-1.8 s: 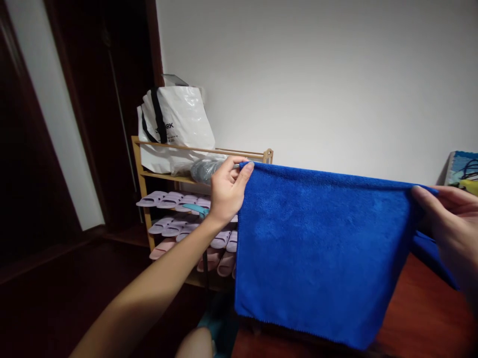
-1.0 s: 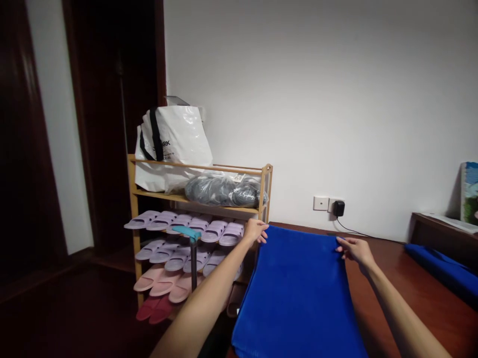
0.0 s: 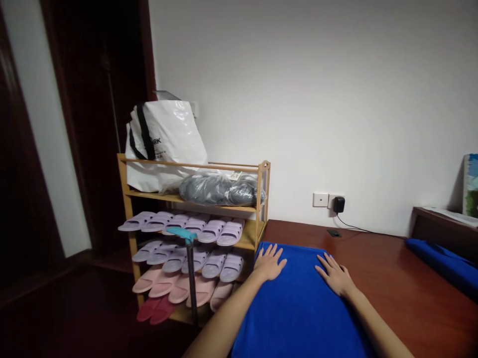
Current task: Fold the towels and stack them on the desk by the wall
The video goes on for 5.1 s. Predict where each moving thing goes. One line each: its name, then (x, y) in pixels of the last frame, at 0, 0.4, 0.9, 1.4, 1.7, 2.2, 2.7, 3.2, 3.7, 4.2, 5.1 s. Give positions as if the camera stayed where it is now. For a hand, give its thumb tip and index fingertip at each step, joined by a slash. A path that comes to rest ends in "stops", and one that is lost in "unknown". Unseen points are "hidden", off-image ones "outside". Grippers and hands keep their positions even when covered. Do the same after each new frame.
blue microfiber towel: (300, 303) (299, 298) (302, 318) (306, 331) (306, 329) (304, 325) (304, 325) (301, 272) (297, 246) (302, 245) (297, 244)
blue microfiber towel: (447, 266) (447, 266) (447, 266) (447, 266) (447, 266) (447, 266) (447, 266) (447, 266) (447, 266) (447, 266) outside
left hand: (287, 259)/(282, 248) (294, 307)/(298, 277) outside/(303, 323) outside/(306, 351) outside/(306, 347) outside/(302, 338) outside/(301, 352) (290, 302)/(296, 280) (289, 263)/(293, 251) (285, 255)/(287, 247) (278, 253)/(277, 246)
right hand: (316, 266)/(318, 255) (313, 299)/(312, 275) outside/(315, 321) outside/(321, 350) outside/(321, 343) outside/(332, 334) unknown

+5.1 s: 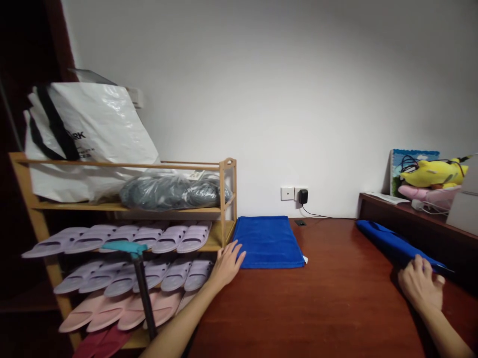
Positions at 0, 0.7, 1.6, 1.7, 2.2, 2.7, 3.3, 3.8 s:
blue microfiber towel: (400, 249) (383, 256) (327, 314) (316, 326) (312, 350) (314, 357) (312, 349) (313, 354)
left hand: (243, 253)/(244, 246) (242, 253)/(241, 250) (261, 278)/(264, 273) (280, 304)/(283, 294) outside/(309, 329) outside/(288, 352) (294, 318)/(289, 305) (252, 312)/(252, 295)
right hand: (404, 271)/(407, 265) (388, 275)/(392, 265) (316, 341)/(310, 311) outside/(301, 327) (319, 332)/(314, 315) (365, 325)/(355, 304) (335, 324)/(327, 297) (354, 316)/(341, 295)

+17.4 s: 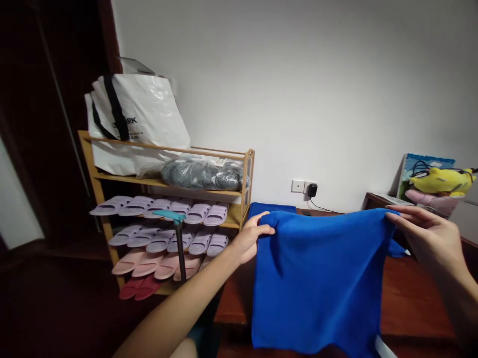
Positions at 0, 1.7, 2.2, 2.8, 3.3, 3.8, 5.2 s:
blue microfiber towel: (321, 273) (305, 291) (291, 285) (292, 294) (283, 261) (281, 269) (297, 319)
left hand: (276, 234)/(275, 218) (242, 237)/(239, 239) (229, 222)/(231, 225) (242, 239)/(241, 242) (256, 220)/(256, 222) (272, 239)/(269, 229) (242, 280)/(240, 287)

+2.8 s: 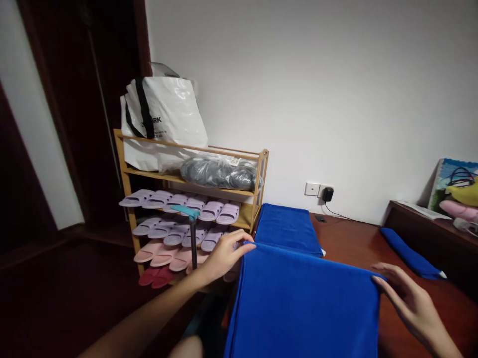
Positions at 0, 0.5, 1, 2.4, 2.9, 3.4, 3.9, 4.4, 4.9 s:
blue microfiber towel: (306, 308) (294, 267) (291, 275) (311, 336) (305, 343) (313, 281) (293, 282) stops
left hand: (254, 241)/(253, 245) (268, 221)/(268, 223) (283, 242)/(281, 231) (253, 285)/(250, 291) (217, 295)/(222, 294) (252, 201)/(252, 206) (268, 214)/(266, 211) (280, 239)/(279, 230) (280, 241)/(278, 231)
right hand: (379, 284)/(377, 271) (329, 234)/(329, 238) (301, 243)/(301, 234) (376, 327)/(378, 322) unknown

